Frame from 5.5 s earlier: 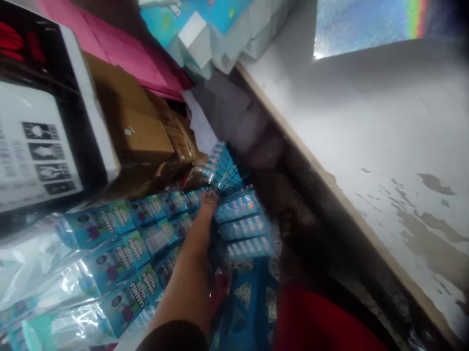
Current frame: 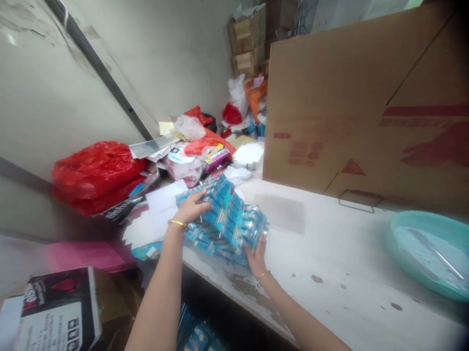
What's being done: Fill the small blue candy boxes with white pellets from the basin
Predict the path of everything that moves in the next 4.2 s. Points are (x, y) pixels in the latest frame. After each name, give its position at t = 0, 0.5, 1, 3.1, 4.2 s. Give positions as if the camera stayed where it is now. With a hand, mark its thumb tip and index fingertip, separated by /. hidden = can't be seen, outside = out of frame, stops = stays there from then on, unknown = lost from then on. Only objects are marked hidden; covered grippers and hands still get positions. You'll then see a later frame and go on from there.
stack of plastic-wrapped blue candy packs: (229, 216) (243, 204) (259, 209) (238, 224) (243, 224)
plastic-wrapped blue candy pack: (196, 236) (196, 236) (196, 236) hidden (204, 224)
left hand: (212, 205)/(207, 189) (247, 222)/(239, 194) (260, 233)/(252, 199) unknown
right hand: (245, 244)/(263, 232) (269, 185)/(258, 186) (281, 190)/(263, 195) (244, 205)/(245, 190) (241, 209)/(240, 192)

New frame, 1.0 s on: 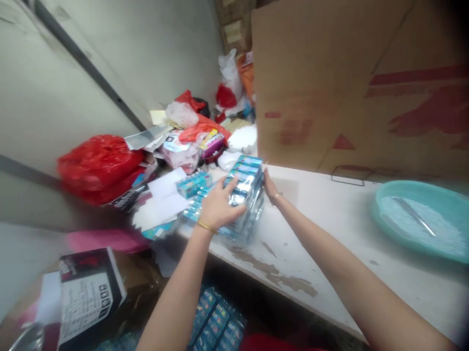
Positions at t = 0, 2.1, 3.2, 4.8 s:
stack of plastic-wrapped blue candy packs: (245, 187) (225, 201) stops
right hand: (266, 169)/(252, 175) (228, 183)/(231, 170) (228, 188)/(227, 173) (227, 189)/(227, 174)

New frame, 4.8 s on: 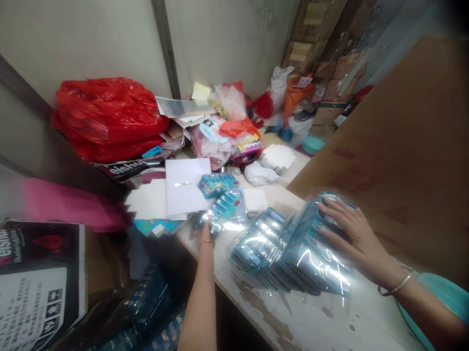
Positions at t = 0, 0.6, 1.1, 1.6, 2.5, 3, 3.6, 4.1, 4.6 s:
plastic-wrapped blue candy pack: hidden hidden (227, 210) (266, 231) (265, 225) stops
blue candy display pack: (217, 183) (217, 183) (217, 183) (217, 183) hidden hidden (221, 179) (225, 176) hidden

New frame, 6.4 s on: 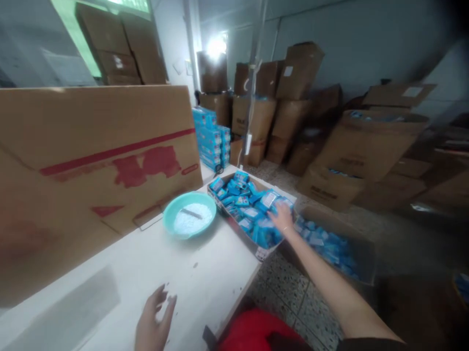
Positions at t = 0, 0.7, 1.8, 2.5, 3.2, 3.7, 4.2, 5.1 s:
teal basin of white pellets: (190, 215) (192, 236) (191, 268) (179, 263) stops
narrow metal scoop: (191, 213) (191, 213) (142, 305) (146, 269) (188, 277) (186, 275) (180, 265) (177, 274)
small blue candy box: hidden hidden hidden (207, 241) (212, 232) (210, 259) (196, 246) (204, 242)
left hand: (172, 298)/(164, 287) (205, 261)/(200, 261) (156, 291)/(152, 299) (144, 272)/(140, 271) (187, 270)/(188, 264) (176, 271)/(176, 268) (166, 260)/(169, 256) (171, 273)/(175, 271)

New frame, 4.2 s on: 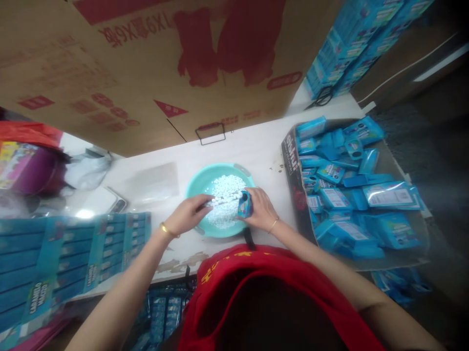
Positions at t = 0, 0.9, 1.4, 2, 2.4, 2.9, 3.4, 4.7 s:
small blue candy box: (245, 204) (257, 204) (258, 199) (239, 202) (258, 195) (255, 195) (238, 200) (235, 198)
right hand: (239, 214)/(244, 190) (247, 213)/(261, 193) (256, 204)/(258, 194) (244, 207)/(238, 198) (257, 200)/(259, 191) (257, 201)/(256, 192) (244, 205)/(239, 195) (244, 203)/(238, 194)

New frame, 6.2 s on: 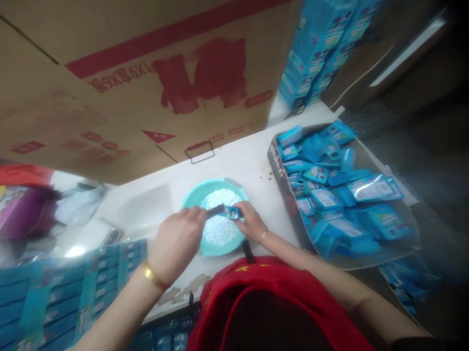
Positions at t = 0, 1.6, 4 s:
narrow metal scoop: (215, 211) (216, 200) (212, 214)
small blue candy box: (233, 213) (195, 169) (195, 169)
small blue candy box: hidden (303, 171) (266, 216)
left hand: (200, 223)/(204, 223) (211, 205)/(211, 203) (211, 224)/(210, 218)
right hand: (236, 217)/(232, 209) (307, 180)/(316, 172) (277, 225)/(271, 201)

